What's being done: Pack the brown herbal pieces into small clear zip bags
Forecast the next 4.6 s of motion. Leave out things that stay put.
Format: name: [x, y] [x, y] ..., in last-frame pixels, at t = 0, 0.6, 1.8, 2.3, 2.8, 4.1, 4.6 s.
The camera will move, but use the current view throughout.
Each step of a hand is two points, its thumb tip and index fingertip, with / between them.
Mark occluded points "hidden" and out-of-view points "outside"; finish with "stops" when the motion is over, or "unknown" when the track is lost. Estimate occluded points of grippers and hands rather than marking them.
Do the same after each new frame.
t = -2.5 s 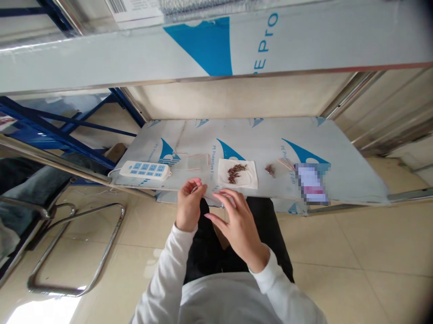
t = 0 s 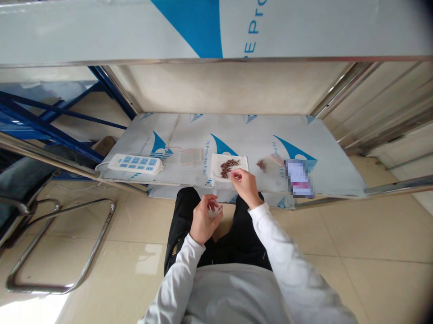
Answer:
small clear zip bag: [213, 210] [204, 197] [210, 211] [211, 204] [199, 192] [212, 195] [211, 192]
left hand: [220, 209]/[216, 199] [210, 198]/[206, 189] [214, 212]/[212, 201] [216, 206]/[213, 195] [207, 192]/[201, 184] [218, 194]/[213, 188] [218, 194]/[213, 183]
right hand: [231, 177]/[229, 177] [233, 173]/[230, 170] [223, 177]/[221, 176] [224, 175]/[221, 175] [240, 182]/[236, 179] [213, 193]/[202, 183] [231, 172]/[229, 169]

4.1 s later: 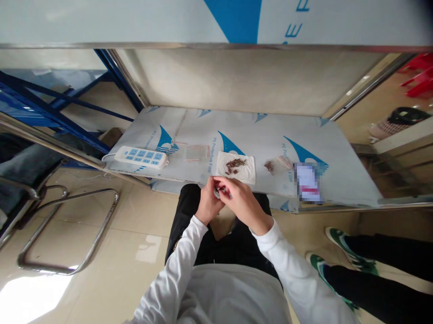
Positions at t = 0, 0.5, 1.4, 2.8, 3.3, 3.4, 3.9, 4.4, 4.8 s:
small clear zip bag: [217, 193] [217, 190] [219, 188] [219, 187] [220, 188] [219, 188] [216, 188] [224, 188] [231, 188]
left hand: [224, 193]/[219, 187] [223, 193]/[220, 182] [224, 190]/[221, 180] [225, 189]/[221, 179] [226, 191]/[223, 179] [225, 191]/[222, 180] [222, 190]/[218, 180] [231, 189]/[227, 179] [236, 194]/[233, 181]
right hand: [220, 192]/[209, 182] [237, 171]/[235, 168] [237, 171]/[233, 169] [233, 178]/[228, 175] [241, 173]/[239, 171] [235, 172]/[234, 170] [231, 171]/[229, 168] [227, 189]/[223, 186] [243, 188]/[239, 187]

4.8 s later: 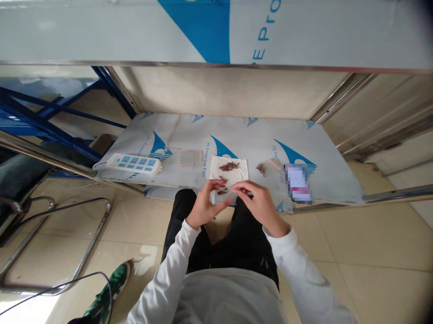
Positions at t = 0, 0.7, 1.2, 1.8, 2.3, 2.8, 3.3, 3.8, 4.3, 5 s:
small clear zip bag: [224, 192] [228, 197] [228, 201] [229, 199] [230, 198] [225, 207] [227, 208] [234, 211] [269, 165] [270, 166]
left hand: [229, 198]/[225, 185] [225, 188]/[224, 189] [229, 189]/[228, 190] [228, 187]/[227, 190] [225, 187]/[223, 190] [226, 188]/[227, 190] [228, 193]/[227, 196] [233, 194]/[235, 199] [209, 185]/[212, 189] [191, 165]/[191, 165]
right hand: [235, 191]/[231, 191] [239, 189]/[238, 182] [228, 191]/[226, 190] [227, 187]/[228, 190] [241, 190]/[236, 191] [225, 190]/[223, 189] [236, 195]/[222, 193] [238, 199]/[229, 195] [272, 159]/[272, 160] [232, 201]/[230, 195]

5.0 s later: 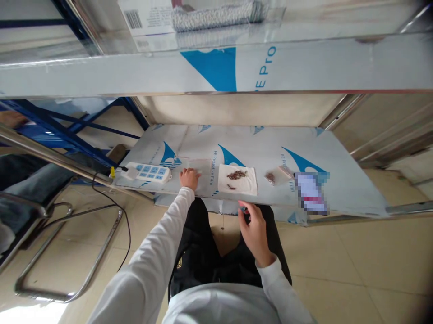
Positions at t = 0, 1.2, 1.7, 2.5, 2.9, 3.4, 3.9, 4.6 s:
small clear zip bag: hidden [229, 212] [227, 218] [222, 206] [222, 201] [221, 200] [224, 199] [224, 197]
left hand: [199, 173]/[199, 173] [230, 219]/[224, 226] [237, 233]/[230, 204] [231, 208]/[225, 199] [229, 202]/[226, 193] [230, 200]/[225, 191] stops
right hand: [241, 210]/[239, 203] [235, 217]/[233, 216] [232, 220]/[227, 217] [228, 184]/[226, 185] [227, 197]/[223, 194] [238, 187]/[234, 185] [230, 193]/[226, 190] [243, 176]/[239, 175]

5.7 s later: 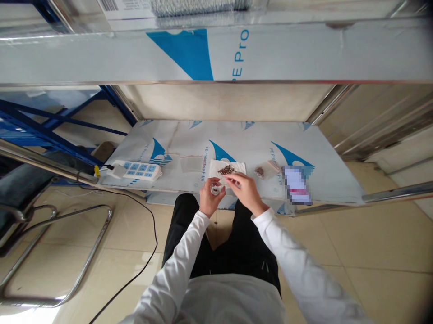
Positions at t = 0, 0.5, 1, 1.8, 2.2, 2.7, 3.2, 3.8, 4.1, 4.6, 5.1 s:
small clear zip bag: [216, 189] [214, 190] [218, 189] [218, 187] [220, 189] [223, 195] [223, 196] [219, 197] [223, 201] [226, 211] [229, 207]
left hand: [223, 189]/[219, 181] [221, 188]/[217, 180] [223, 189]/[222, 181] [224, 187]/[221, 180] [226, 189]/[223, 179] [219, 190]/[222, 188] [221, 188]/[222, 187] [220, 184]/[220, 186] [220, 186]/[220, 190] [222, 192]/[221, 195] [221, 190]/[220, 194]
right hand: [228, 180]/[223, 176] [235, 173]/[231, 174] [218, 188]/[215, 188] [226, 179]/[222, 176] [221, 191]/[219, 189] [232, 192]/[228, 194] [234, 189]/[234, 183] [221, 188]/[222, 178] [221, 188]/[220, 189] [231, 194]/[226, 193] [241, 194]/[228, 194]

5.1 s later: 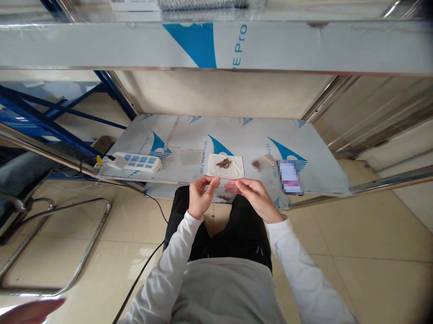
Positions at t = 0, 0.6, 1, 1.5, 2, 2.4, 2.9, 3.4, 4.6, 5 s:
small clear zip bag: [226, 191] [222, 191] [230, 191] [240, 187] [263, 163] [260, 163] [256, 164] stops
small clear zip bag: hidden hidden hidden hidden hidden hidden hidden [185, 162] [205, 179] [219, 182]
left hand: [219, 178]/[218, 182] [224, 182]/[222, 183] [229, 184]/[228, 185] [234, 180]/[237, 182] [222, 180]/[223, 182] [215, 178]/[216, 180] [189, 173]/[191, 173] [190, 163]/[186, 161] [204, 176]/[205, 179] [218, 183]/[218, 184]
right hand: [237, 180]/[225, 182] [229, 186]/[225, 183] [232, 186]/[230, 185] [247, 179]/[240, 181] [266, 156]/[270, 156] [260, 162]/[270, 153] [256, 164]/[256, 160] [227, 174]/[224, 168] [217, 169]/[212, 170] [222, 187]/[216, 179]

